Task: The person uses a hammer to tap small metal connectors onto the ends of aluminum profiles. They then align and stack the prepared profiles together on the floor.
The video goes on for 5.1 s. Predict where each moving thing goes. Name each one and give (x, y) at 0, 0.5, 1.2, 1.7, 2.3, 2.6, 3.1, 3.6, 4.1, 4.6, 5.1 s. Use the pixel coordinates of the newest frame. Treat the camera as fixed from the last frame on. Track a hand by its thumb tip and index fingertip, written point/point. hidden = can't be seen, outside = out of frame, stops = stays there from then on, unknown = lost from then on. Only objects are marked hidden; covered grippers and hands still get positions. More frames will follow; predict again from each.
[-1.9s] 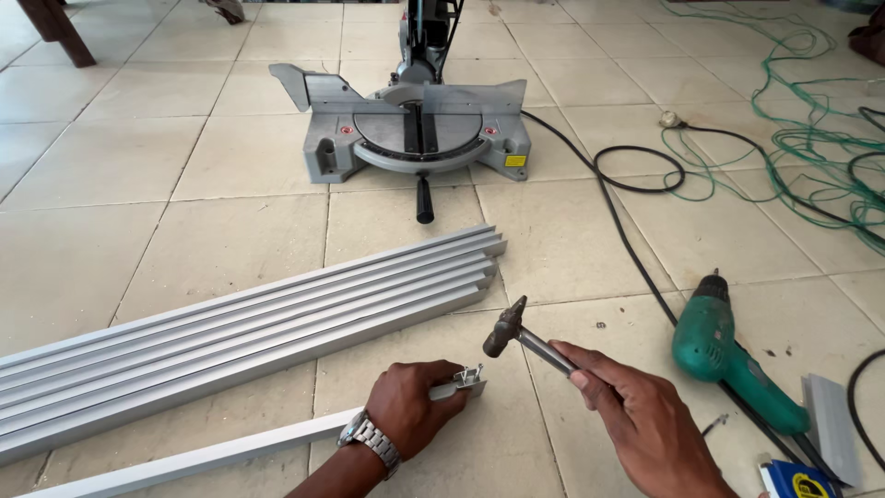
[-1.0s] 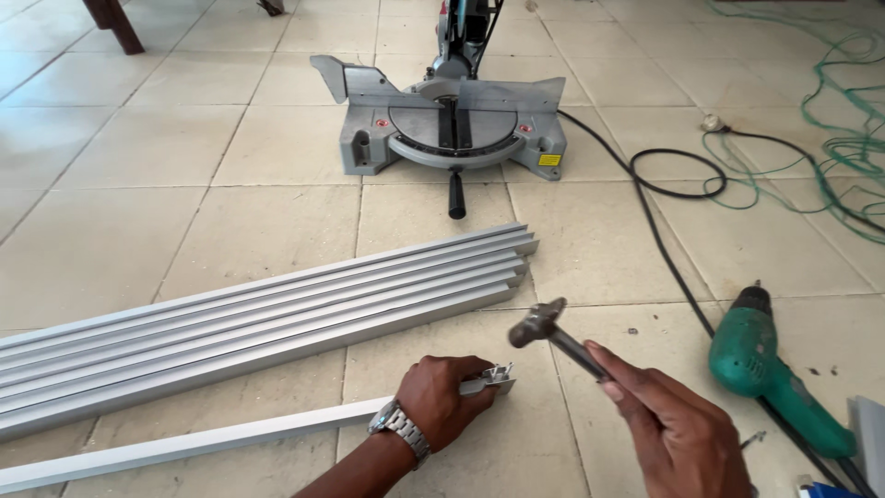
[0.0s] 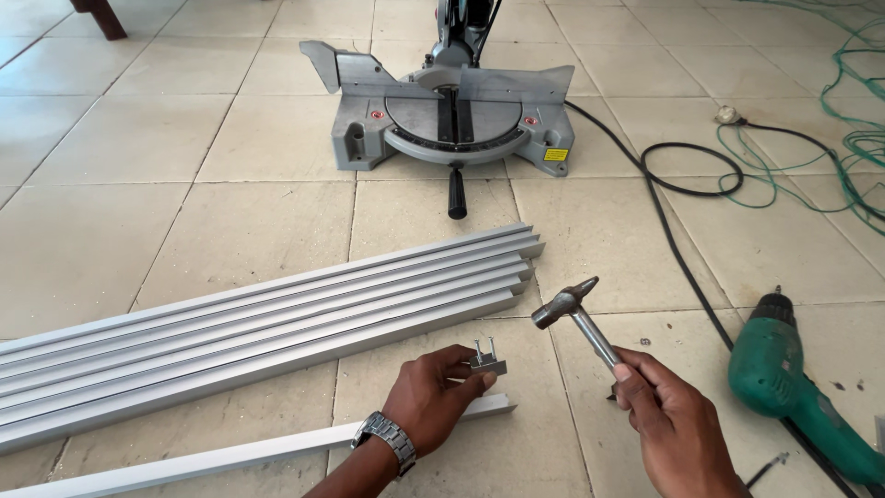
small steel hammer: (590, 332) (596, 334) (587, 333) (560, 358) (559, 357) (539, 367) (537, 369) (536, 369) (535, 368) (535, 367) (565, 347)
small metal connector with two pins: (487, 362) (486, 343) (459, 377) (479, 376) (494, 386) stops
long aluminum profile: (263, 365) (263, 365) (255, 404) (266, 439) stops
left hand: (488, 375)/(473, 361) (488, 354)/(480, 347) (456, 389)/(448, 385) (481, 391)/(472, 374) (490, 403)/(484, 383) stops
right hand: (614, 367)/(613, 368) (623, 364)/(616, 364) (610, 360)/(601, 365) (562, 386)/(557, 398) (556, 382)/(546, 392) (540, 392)/(546, 416) (538, 393)/(539, 418) (538, 393)/(536, 418) (538, 394)/(531, 417) (539, 391)/(539, 419) (575, 375)/(567, 395)

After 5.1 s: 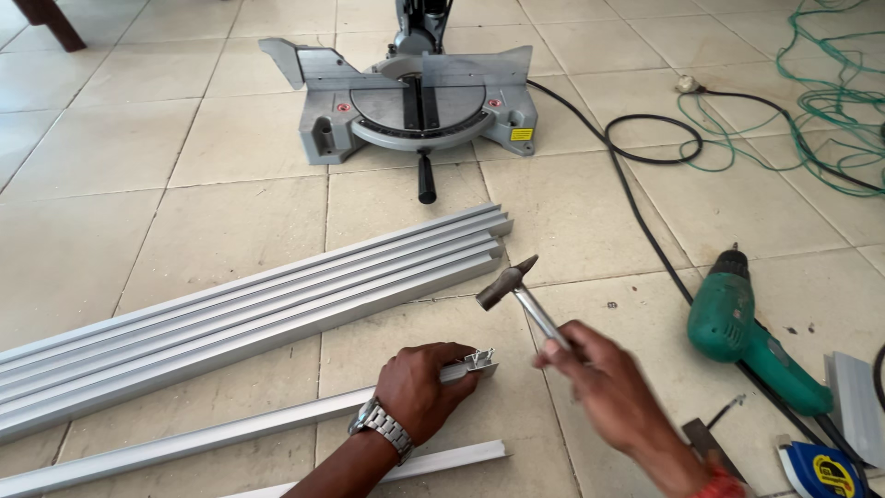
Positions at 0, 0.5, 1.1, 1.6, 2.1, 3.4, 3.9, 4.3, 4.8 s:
small steel hammer: (539, 318) (566, 333) (557, 341) (552, 342) (550, 344) (527, 356) (565, 333) (573, 325) (578, 310)
small metal connector with two pins: (478, 360) (477, 360) (475, 362) (475, 361) (474, 361) (480, 361) (481, 362) (481, 361) (463, 330)
long aluminum profile: (249, 426) (262, 423) (262, 424) (262, 424) (262, 422) (243, 427) (237, 430) (240, 429) (431, 465)
left hand: (474, 376)/(471, 360) (471, 374)/(469, 358) (470, 375)/(467, 361) (470, 376)/(467, 360) (469, 377)/(466, 361) (479, 376)/(472, 365) (480, 372)/(479, 357) (479, 373)/(477, 360) (463, 340)/(451, 332)
right hand: (549, 342)/(544, 363) (580, 360)/(590, 366) (570, 364)/(583, 367) (567, 365)/(578, 363) (564, 366)/(576, 373) (560, 387)/(551, 357) (588, 371)/(584, 326) (577, 352)/(591, 328) (579, 334)/(593, 325)

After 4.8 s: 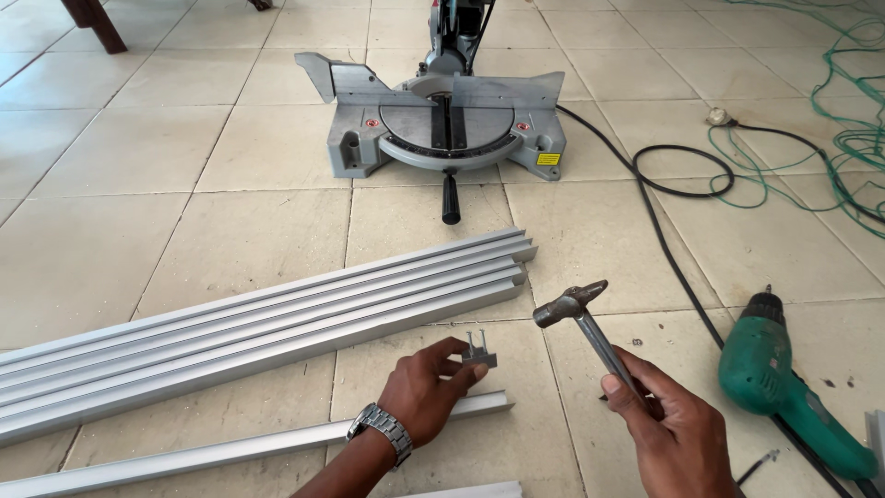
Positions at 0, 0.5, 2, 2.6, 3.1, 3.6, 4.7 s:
small steel hammer: (600, 343) (597, 341) (551, 363) (556, 361) (546, 368) (559, 364) (591, 347)
small metal connector with two pins: (478, 356) (452, 348) (487, 370) (494, 388) (512, 402) (514, 402) (492, 392)
long aluminum profile: (260, 357) (260, 357) (266, 424) (261, 439) stops
left hand: (479, 366)/(466, 356) (456, 354)/(450, 340) (490, 389)/(480, 372) (497, 410)/(482, 388) (512, 424)/(509, 400) (517, 425)/(512, 396) (489, 409)/(483, 388)
right hand: (601, 370)/(614, 360) (598, 369)/(612, 362) (558, 402)/(551, 397) (543, 399)/(548, 392) (527, 401)/(546, 403) (531, 391)/(547, 392) (559, 365)/(569, 376)

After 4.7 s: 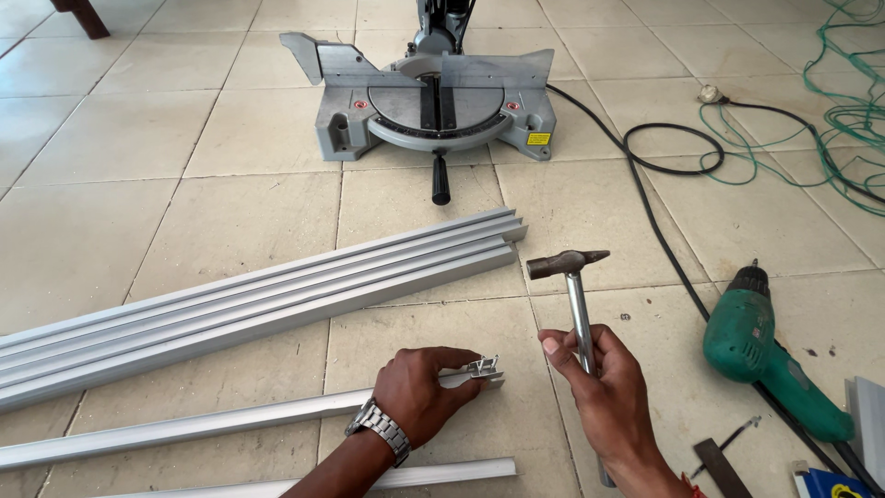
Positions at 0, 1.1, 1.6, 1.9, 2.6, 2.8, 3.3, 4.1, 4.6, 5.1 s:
small steel hammer: (581, 322) (571, 324) (568, 324) (568, 326) (566, 326) (565, 326) (554, 316) (582, 351) (544, 365) (543, 363)
long aluminum profile: (252, 416) (253, 416) (252, 416) (251, 417) (254, 415) (255, 415) (257, 416) (247, 422) (237, 416) (230, 414)
right hand: (549, 341)/(559, 352) (546, 345)/(550, 359) (543, 345)/(550, 363) (544, 346)/(549, 364) (543, 345)/(545, 355) (542, 344)/(544, 354) (557, 346)/(552, 358) (617, 386)/(619, 368) (580, 397)/(570, 363) (567, 393)/(561, 360)

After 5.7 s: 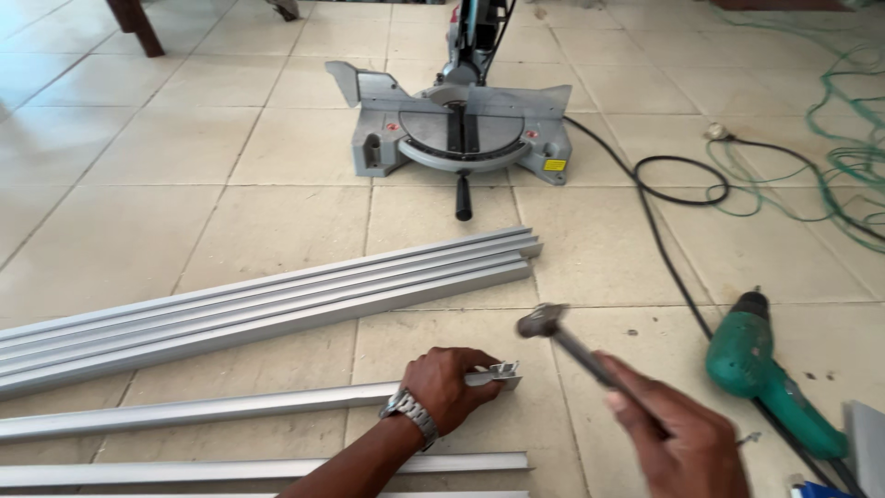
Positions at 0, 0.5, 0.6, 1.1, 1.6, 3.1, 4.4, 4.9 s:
small steel hammer: (582, 356) (586, 334) (585, 329) (576, 325) (574, 330) (517, 348) stops
small metal connector with two pins: (502, 372) (504, 370) (509, 372) (439, 325) (430, 338) (482, 341) stops
long aluminum profile: (260, 404) (262, 406) (267, 410) (280, 435) stops
long aluminum profile: (265, 325) (265, 325) (265, 325) (265, 325) (277, 354) (269, 378) stops
left hand: (500, 385)/(492, 371) (502, 384)/(495, 372) (512, 388)/(500, 375) (440, 332)/(438, 323) (430, 347)/(426, 345) (481, 358)/(472, 346) stops
right hand: (609, 394)/(607, 353) (603, 364)/(608, 344) (599, 359)/(606, 342) (589, 351)/(594, 341) (584, 355)/(588, 344) (528, 362)/(505, 369) (532, 362)/(512, 370) (531, 361)/(513, 370)

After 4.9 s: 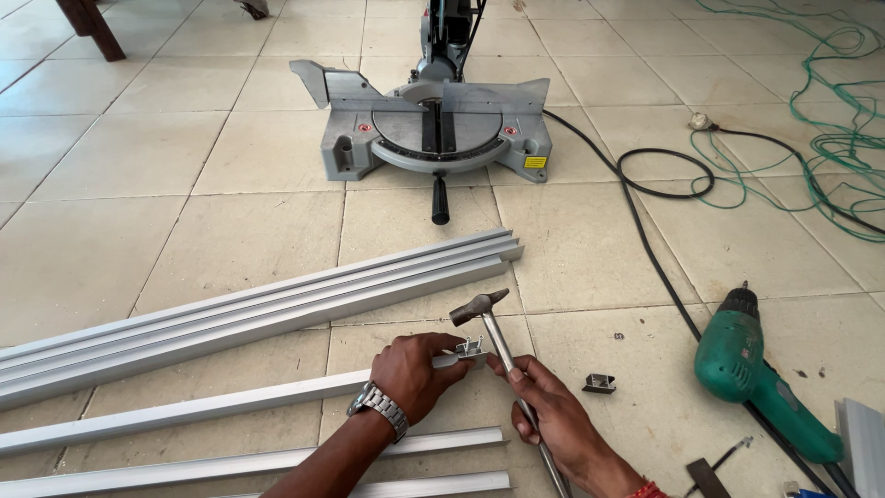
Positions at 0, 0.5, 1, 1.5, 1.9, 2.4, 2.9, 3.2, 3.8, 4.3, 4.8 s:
small steel hammer: (503, 351) (524, 336) (531, 330) (531, 330) (532, 326) (540, 338) (525, 353) (522, 353) (520, 351) (522, 340) (533, 335)
right hand: (516, 368)/(498, 378) (535, 353)/(522, 367) (544, 349)/(529, 366) (543, 349)/(528, 364) (544, 349)/(538, 367) (568, 371)/(568, 350) (555, 389)/(551, 354) (547, 391)/(539, 348) (545, 386)/(538, 344) (548, 382)/(542, 333) (555, 376)/(549, 328)

